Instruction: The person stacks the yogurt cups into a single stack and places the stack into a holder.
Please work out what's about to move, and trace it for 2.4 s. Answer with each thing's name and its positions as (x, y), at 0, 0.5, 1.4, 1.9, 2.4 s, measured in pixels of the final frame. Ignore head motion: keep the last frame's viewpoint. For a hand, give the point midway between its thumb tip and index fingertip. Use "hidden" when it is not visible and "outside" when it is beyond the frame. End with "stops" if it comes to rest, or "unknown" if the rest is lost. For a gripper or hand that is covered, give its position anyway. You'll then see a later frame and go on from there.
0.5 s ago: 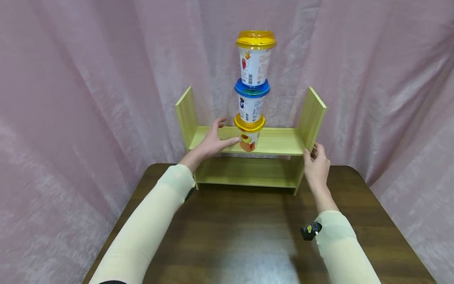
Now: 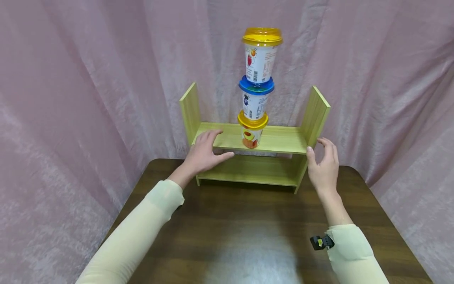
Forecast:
left hand: (226, 142) (232, 160) (237, 175) stops
right hand: (310, 144) (265, 157) (251, 168) stops

